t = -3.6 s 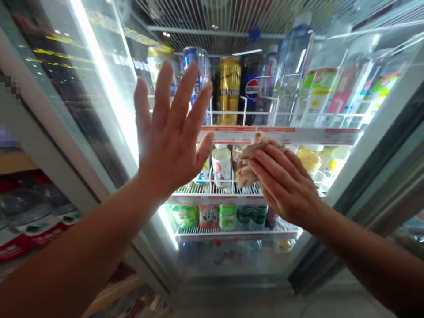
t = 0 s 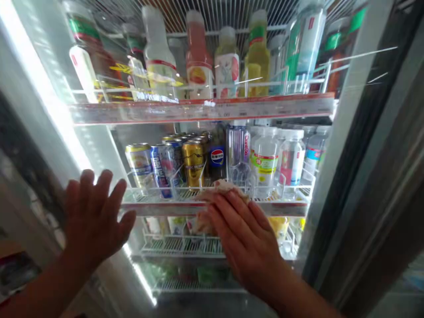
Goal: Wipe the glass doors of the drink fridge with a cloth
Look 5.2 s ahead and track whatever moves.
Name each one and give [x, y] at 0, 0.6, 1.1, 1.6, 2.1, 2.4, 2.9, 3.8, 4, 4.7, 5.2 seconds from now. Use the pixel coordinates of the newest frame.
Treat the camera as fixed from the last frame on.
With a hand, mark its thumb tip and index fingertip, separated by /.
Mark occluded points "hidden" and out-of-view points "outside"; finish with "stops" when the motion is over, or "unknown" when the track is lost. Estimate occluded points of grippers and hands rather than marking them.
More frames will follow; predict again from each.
crumpled beige patterned cloth: [219, 201] [203, 261] [197, 263] [218, 260] [214, 270] [230, 258] [204, 289] [219, 276] [190, 276] [169, 270] [289, 252]
left hand: [131, 212]/[122, 185] [146, 250]/[147, 222] [176, 270]/[174, 258] [174, 279]/[178, 254] [174, 288]/[178, 263] [180, 284]/[180, 260] [179, 286]/[178, 266] [178, 286]/[179, 264] [175, 290]/[178, 268] [151, 288]/[147, 260] [153, 287]/[147, 259]
right hand: [225, 235]/[205, 212] [207, 280]/[188, 284] [203, 277]/[186, 268] [214, 280]/[214, 253] [213, 288]/[205, 265] [224, 273]/[222, 251] [214, 297]/[198, 284] [219, 289]/[209, 272] [206, 287]/[186, 269] [181, 284]/[159, 266] [277, 263]/[291, 238]

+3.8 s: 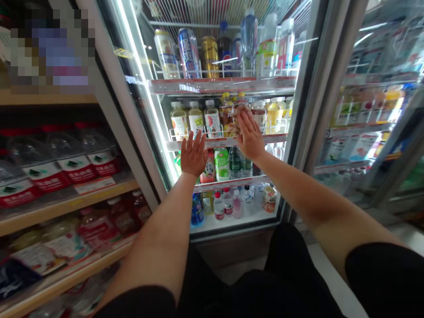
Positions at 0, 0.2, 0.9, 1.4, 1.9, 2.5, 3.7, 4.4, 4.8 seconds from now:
crumpled beige patterned cloth: [240, 118] [218, 127] [203, 121] [283, 101] [217, 107] [289, 96] [252, 110] [255, 144] [270, 112]
left hand: [206, 150]/[205, 134] [205, 150]/[205, 135] [187, 149]/[180, 131] [188, 148]/[179, 131] [195, 141]/[189, 123] stops
right hand: [239, 137]/[233, 114] [229, 137]/[215, 120] [212, 134]/[195, 119] [276, 110]/[283, 96] [218, 124]/[208, 103] [280, 104]/[288, 90] [248, 124]/[249, 104] [259, 152]/[250, 139] [263, 126]/[266, 108]

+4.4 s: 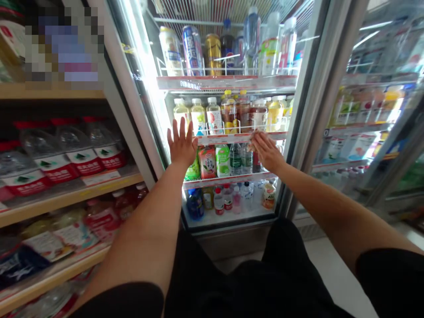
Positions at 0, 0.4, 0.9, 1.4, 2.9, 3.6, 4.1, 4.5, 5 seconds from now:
crumpled beige patterned cloth: [256, 141] [271, 110] [231, 111] [229, 71] [263, 120] [258, 146] [230, 153] [220, 138] [211, 128]
left hand: [196, 140]/[192, 121] [196, 140]/[192, 121] [198, 140]/[192, 122] [197, 140]/[192, 122] [196, 141]/[192, 122] [197, 140]/[193, 122] [196, 140]/[192, 122] [196, 140]/[192, 122] [225, 156]/[223, 133]
right hand: [259, 149]/[250, 137] [263, 123]/[267, 106] [232, 128]/[224, 112] [228, 89]/[225, 67] [262, 132]/[258, 117] [261, 155]/[251, 145] [235, 160]/[221, 153] [226, 148]/[210, 141] [212, 140]/[209, 121]

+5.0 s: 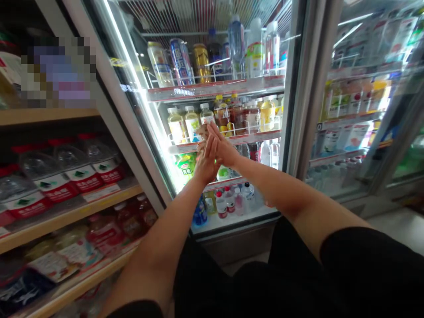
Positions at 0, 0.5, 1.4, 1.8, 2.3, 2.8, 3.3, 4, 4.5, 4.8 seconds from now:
crumpled beige patterned cloth: [205, 134] [209, 136] [193, 157] [185, 138] [182, 126] [187, 105] [197, 99] [212, 114] [203, 120] [213, 122]
left hand: [222, 160]/[217, 138] [211, 149]/[220, 138] [201, 164]/[207, 154] [202, 153]/[200, 137] [196, 144]/[198, 128] [200, 123]/[201, 106] [210, 117]/[210, 100] [215, 131]/[225, 119] [213, 129]/[218, 116] [212, 133]/[226, 121]
right hand: [208, 146]/[203, 128] [242, 149]/[241, 132] [239, 131]/[244, 115] [239, 133]/[243, 114] [234, 142]/[243, 115] [237, 138]/[243, 115] [240, 136]/[243, 116] [237, 139]/[244, 116] stops

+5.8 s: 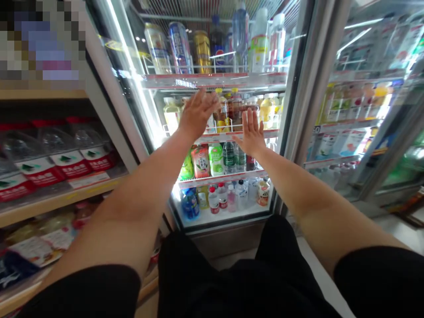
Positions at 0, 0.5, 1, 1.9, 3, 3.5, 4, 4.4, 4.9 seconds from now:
crumpled beige patterned cloth: [208, 101] [208, 116] [204, 120] [206, 149] [210, 143] [211, 151] [205, 151] [187, 139] [174, 142]
left hand: [206, 112]/[218, 103] [212, 122]/[220, 115] [206, 127]/[217, 121] [203, 154]/[217, 149] [211, 148]/[221, 144] [210, 155]/[222, 153] [205, 156]/[215, 152] [188, 147]/[197, 137] [177, 150]/[185, 139]
right hand: [233, 137]/[242, 112] [234, 137]/[243, 112] [234, 136]/[242, 112] [233, 135]/[242, 112] [233, 135]/[242, 113] [234, 134]/[242, 116] [235, 136]/[243, 118] [225, 137]/[227, 119] [222, 139]/[226, 120]

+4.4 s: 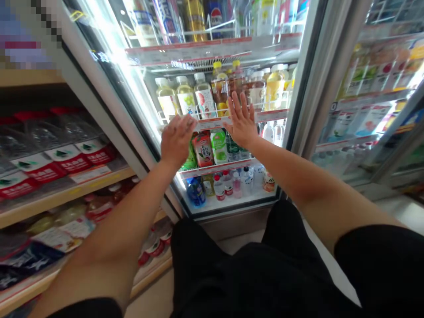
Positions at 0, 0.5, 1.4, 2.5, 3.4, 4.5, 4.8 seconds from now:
crumpled beige patterned cloth: [185, 125] [171, 129] [148, 119] [169, 109] [212, 123] [220, 90] [212, 109]
left hand: [187, 134]/[197, 122] [176, 137]/[183, 125] [158, 127]/[161, 113] [176, 121]/[182, 105] [207, 133]/[213, 113] [202, 145]/[196, 128] [190, 130]/[179, 109]
right hand: [228, 121]/[229, 99] [224, 123]/[228, 100] [224, 122]/[228, 101] [224, 122]/[226, 101] [216, 125]/[214, 102] [224, 106]/[210, 96] [216, 116]/[205, 110]

